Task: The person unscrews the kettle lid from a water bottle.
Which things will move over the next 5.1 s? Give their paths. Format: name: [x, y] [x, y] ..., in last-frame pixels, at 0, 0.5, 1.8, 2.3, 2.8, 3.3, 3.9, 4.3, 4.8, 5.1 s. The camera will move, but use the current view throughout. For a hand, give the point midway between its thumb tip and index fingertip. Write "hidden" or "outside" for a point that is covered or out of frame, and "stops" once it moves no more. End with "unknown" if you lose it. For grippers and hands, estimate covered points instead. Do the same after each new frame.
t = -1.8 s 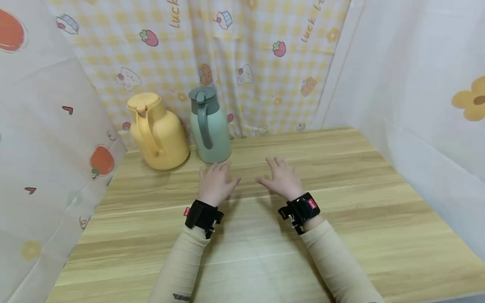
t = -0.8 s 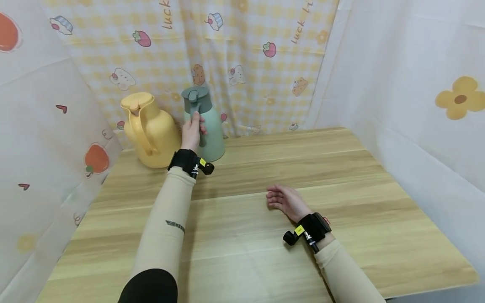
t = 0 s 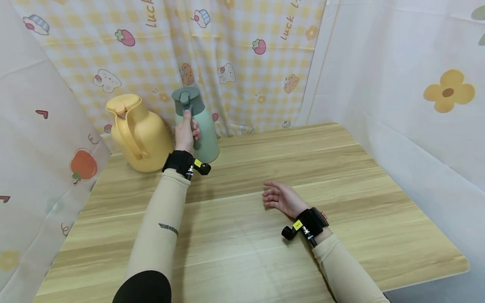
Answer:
green thermos kettle: [200, 131] [204, 136] [228, 161] [237, 170] [238, 170] [235, 170] stops
dark green kettle lid: [186, 94] [191, 98] [218, 119] [228, 128] [229, 128] [229, 128] [226, 129] stops
left hand: [188, 119] [192, 124] [212, 155] [217, 168] [221, 169] [221, 169] [220, 172] [222, 172] [220, 172] [217, 173]
right hand: [265, 184] [264, 185] [263, 186] [263, 186] [263, 188] [263, 177] [220, 126] [218, 131] [217, 134] [215, 135]

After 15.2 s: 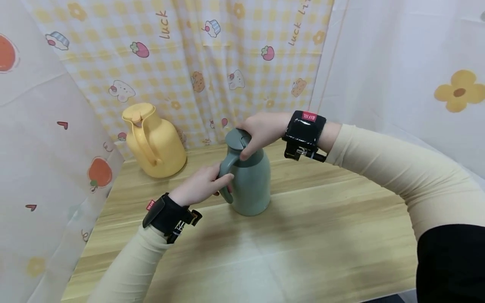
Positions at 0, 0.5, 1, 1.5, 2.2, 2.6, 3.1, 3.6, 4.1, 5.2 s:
green thermos kettle: [249, 178] [249, 180] [247, 179] [247, 180] [250, 179] [247, 182] [245, 185] [242, 188] [247, 185] [247, 183]
right hand: [236, 149] [238, 150] [238, 148] [238, 147] [237, 146] [218, 140] [223, 147] [216, 142] stops

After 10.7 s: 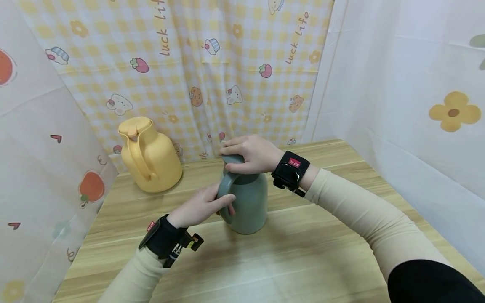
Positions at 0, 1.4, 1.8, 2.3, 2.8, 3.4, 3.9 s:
right hand: [219, 160] [215, 143] [218, 154] [220, 153] [219, 150] [218, 154] [216, 154]

